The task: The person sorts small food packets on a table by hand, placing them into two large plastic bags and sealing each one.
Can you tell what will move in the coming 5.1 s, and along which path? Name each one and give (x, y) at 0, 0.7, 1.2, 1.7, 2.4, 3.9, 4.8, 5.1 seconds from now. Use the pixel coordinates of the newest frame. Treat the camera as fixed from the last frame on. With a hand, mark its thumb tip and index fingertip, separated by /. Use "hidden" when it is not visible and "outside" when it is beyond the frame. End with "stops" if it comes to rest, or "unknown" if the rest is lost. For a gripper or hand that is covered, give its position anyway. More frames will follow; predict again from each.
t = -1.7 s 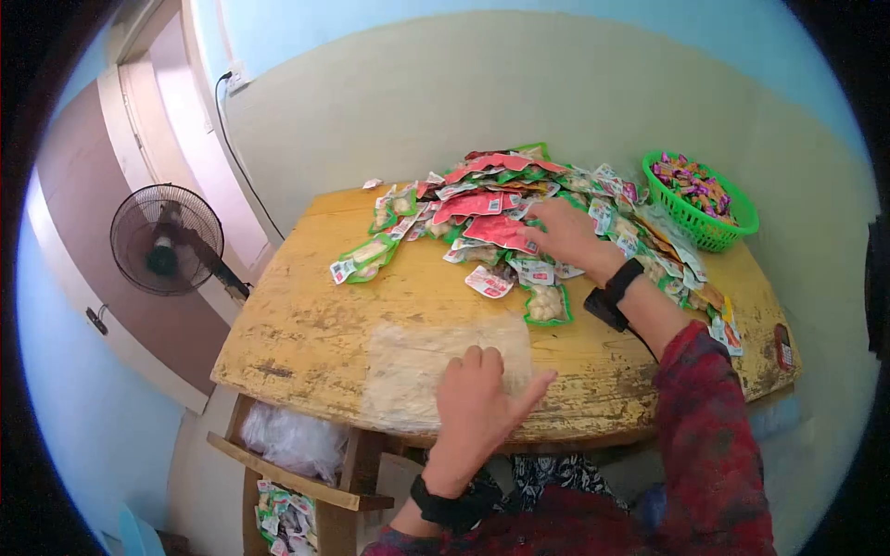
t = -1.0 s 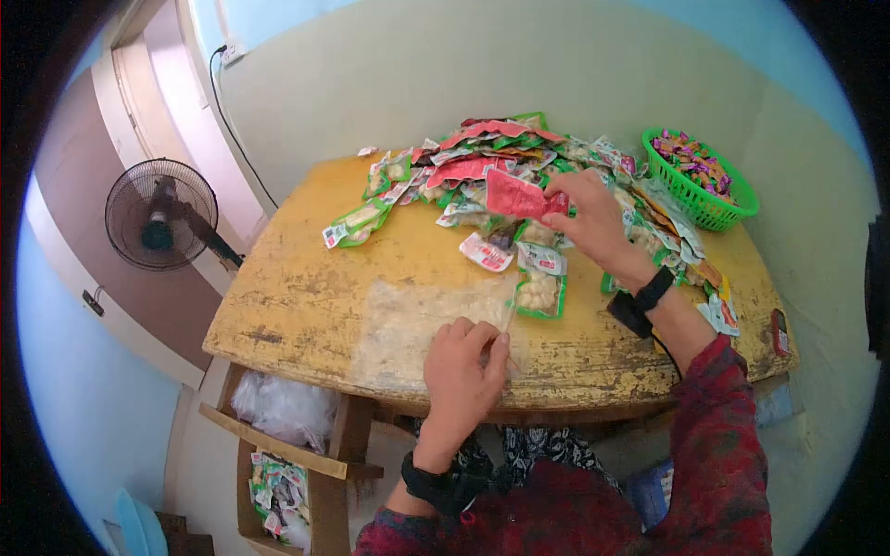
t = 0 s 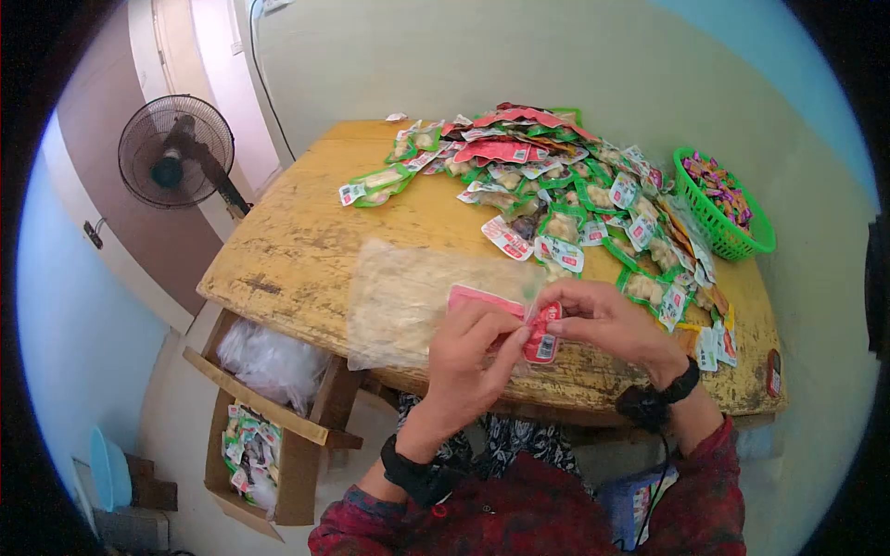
clear plastic zip bag: (438, 306) (410, 309) (414, 308) (410, 307) (418, 307) (443, 304) (434, 298) (437, 296)
red snack packet: (503, 320) (420, 311) (387, 317) (387, 317) (387, 317) (438, 330) (439, 321) (442, 318)
red snack packet: (498, 152) (498, 152) (498, 152) (490, 151) (561, 277) (457, 290) (432, 283) (432, 280)
left hand: (519, 331)/(516, 328) (496, 330)/(490, 324) (481, 320)/(474, 315) (483, 326)/(479, 319) (469, 304)/(469, 302) (406, 334)/(363, 258) (414, 326)/(366, 244) (402, 325)/(381, 255)
right hand: (550, 331)/(534, 311) (504, 324)/(489, 295) (531, 276)/(526, 282) (515, 157)/(517, 149) (617, 304)/(612, 281) (508, 305)/(489, 288) (496, 290)/(478, 270) (508, 274)/(494, 258)

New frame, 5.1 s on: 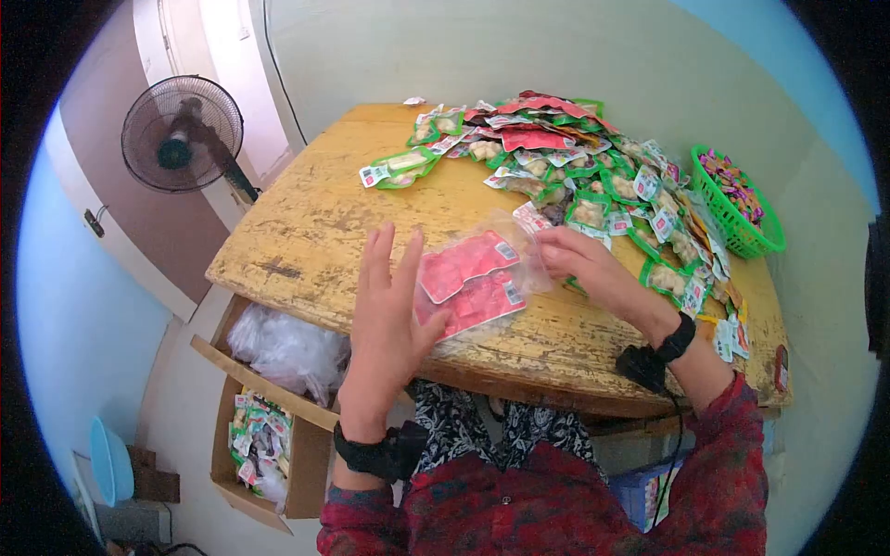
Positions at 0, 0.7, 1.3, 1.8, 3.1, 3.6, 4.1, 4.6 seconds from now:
clear plastic zip bag: (476, 281) (502, 295) (504, 301) (496, 298) (489, 294) (510, 290) (502, 298) (498, 296)
red snack packet: (480, 303) (495, 321) (495, 326) (494, 326) (496, 320) (484, 323) stops
red snack packet: (467, 264) (509, 275) (502, 277) (494, 279) (474, 269) (494, 273) stops
red snack packet: (535, 139) (535, 139) (535, 139) (535, 139) (557, 156) (639, 268) (626, 281) (618, 288)
left hand: (438, 310)/(421, 236) (483, 345)/(464, 303) (491, 351)/(476, 262) (497, 349)/(468, 266) (526, 349)/(500, 271) (531, 334)/(522, 257) (588, 287)/(555, 296) (558, 282)/(537, 291)
right hand: (546, 260)/(530, 244) (583, 331)/(590, 323) (577, 339)/(583, 324) (571, 341)/(576, 326) (594, 159)/(589, 150) (683, 286)/(684, 262) (661, 303)/(663, 283) (652, 313)/(654, 296)

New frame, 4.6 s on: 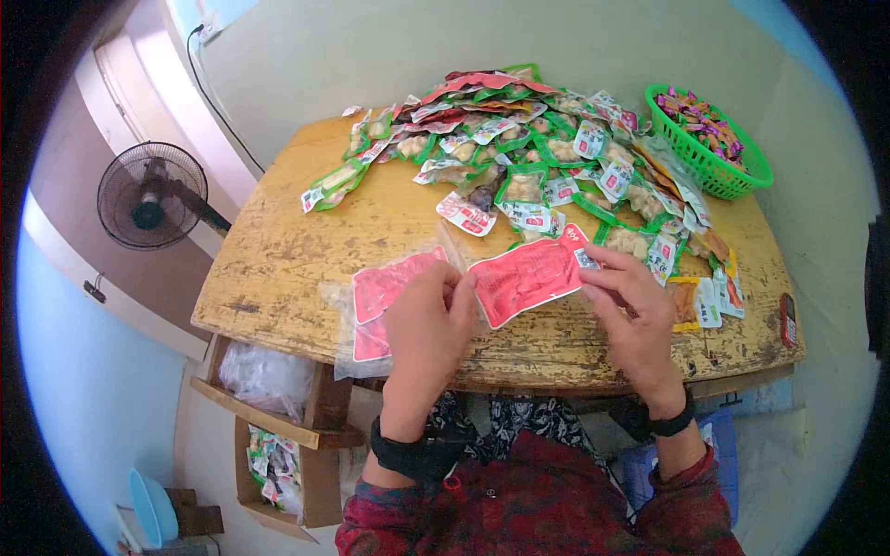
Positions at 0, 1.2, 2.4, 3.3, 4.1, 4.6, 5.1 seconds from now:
clear plastic zip bag: (410, 303) (379, 318) (368, 321) (374, 302) (354, 328) stops
red snack packet: (378, 338) (385, 353) (390, 367) hidden hidden hidden hidden
red snack packet: (395, 285) (374, 282) hidden hidden hidden hidden hidden
red snack packet: (533, 275) (387, 314) (371, 315) (381, 302) (369, 328) stops
red snack packet: (469, 83) (469, 83) (469, 83) (463, 91) (484, 277) (437, 274) (566, 237)
left hand: (473, 277)/(455, 290) (347, 319)/(308, 294) (439, 371)/(372, 292) (446, 370)/(405, 307) (469, 311)/(441, 257) (424, 317)/(429, 280) (470, 306)/(426, 275)
right hand: (588, 294)/(587, 275) (489, 323)/(475, 298) (514, 239)/(511, 228) (500, 92)/(495, 84) (506, 280)/(494, 252) (516, 302)/(517, 287) (629, 234)/(627, 239)

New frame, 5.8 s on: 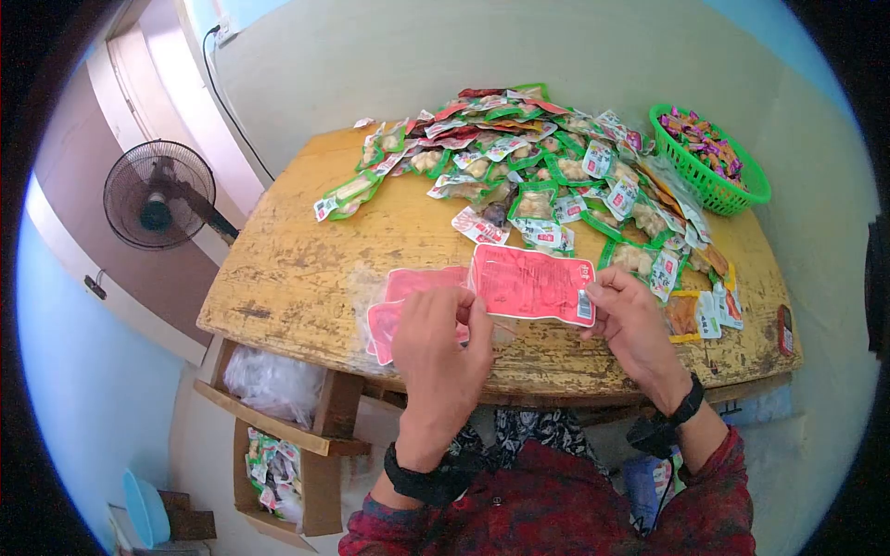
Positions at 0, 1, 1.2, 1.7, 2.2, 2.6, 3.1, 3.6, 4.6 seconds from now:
clear plastic zip bag: (428, 314) (436, 331) (441, 330) (450, 320) (457, 317) (457, 314) (460, 316) (463, 316) (468, 319)
red snack packet: (403, 329) (411, 365) (444, 352) (451, 352) (464, 349) (463, 347) (467, 349) (463, 347) (454, 345)
red snack packet: (533, 285) (441, 307) (439, 300) (428, 301) (431, 300) (430, 297) (430, 297) (430, 295) (437, 301)
red snack packet: (549, 107) (549, 107) (549, 107) (549, 107) (549, 107) (549, 107) (539, 104) (541, 152) (559, 423)
left hand: (477, 309)/(471, 306) (504, 377)/(484, 324) (457, 389)/(422, 321) (477, 382)/(447, 304) (499, 371)/(441, 294) (497, 374)/(439, 294) (490, 375)/(441, 295) (498, 394)/(437, 288) (544, 425)/(508, 328)
right hand: (594, 282)/(585, 286) (498, 292)/(494, 297) (504, 287)/(490, 286) (494, 302)/(481, 270) (513, 302)/(498, 282) (560, 144)/(563, 140) (556, 115)/(559, 113) (595, 152)/(579, 157) (602, 388)/(590, 339)

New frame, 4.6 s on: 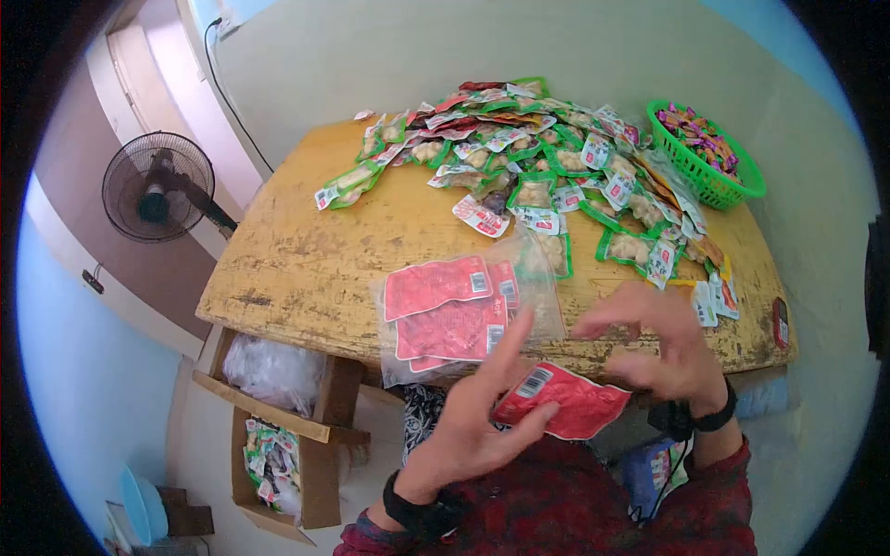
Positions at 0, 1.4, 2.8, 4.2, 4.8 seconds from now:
clear plastic zip bag: (466, 309) (466, 309) (464, 307) (434, 311) (426, 308)
red snack packet: (562, 402) (627, 264) (532, 298) (415, 335) (415, 335)
left hand: (547, 405)/(511, 307) (475, 364)/(467, 309) (506, 308)/(504, 305) (485, 299)/(477, 291) (480, 300)/(475, 289)
right hand: (604, 366)/(591, 318) (672, 267)/(672, 263) (585, 303)/(586, 296) (482, 125)/(480, 121) (458, 115)/(450, 108)

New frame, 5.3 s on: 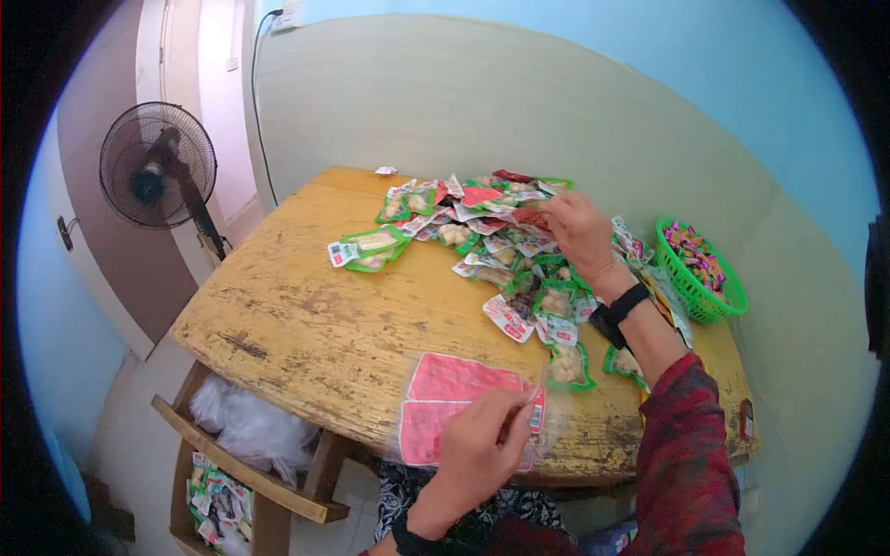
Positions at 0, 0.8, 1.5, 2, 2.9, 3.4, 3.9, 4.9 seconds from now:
clear plastic zip bag: (476, 413) (503, 420) (503, 420) (503, 420) (494, 418) (477, 424) (475, 423) (504, 422)
red snack packet: (463, 379) (463, 379) (463, 379) (463, 379) (463, 379) (463, 379) (463, 379) (437, 380)
red snack packet: (534, 217) (626, 352) (600, 387) (630, 407) (576, 406) (561, 418) (544, 410) (495, 392)
left hand: (530, 412)/(525, 401) (563, 431)/(551, 398) (590, 437)/(571, 410) (604, 478)/(605, 443) (539, 430)/(544, 423) (553, 430)/(554, 420) (556, 447)/(565, 429) (530, 470)/(518, 420)
right hand: (548, 215)/(553, 213) (647, 366)/(651, 351) (622, 450)/(621, 427) (665, 422)/(669, 396) (622, 405)/(616, 399) (599, 411)/(595, 403) (589, 409)/(585, 402) (567, 406)/(563, 379)

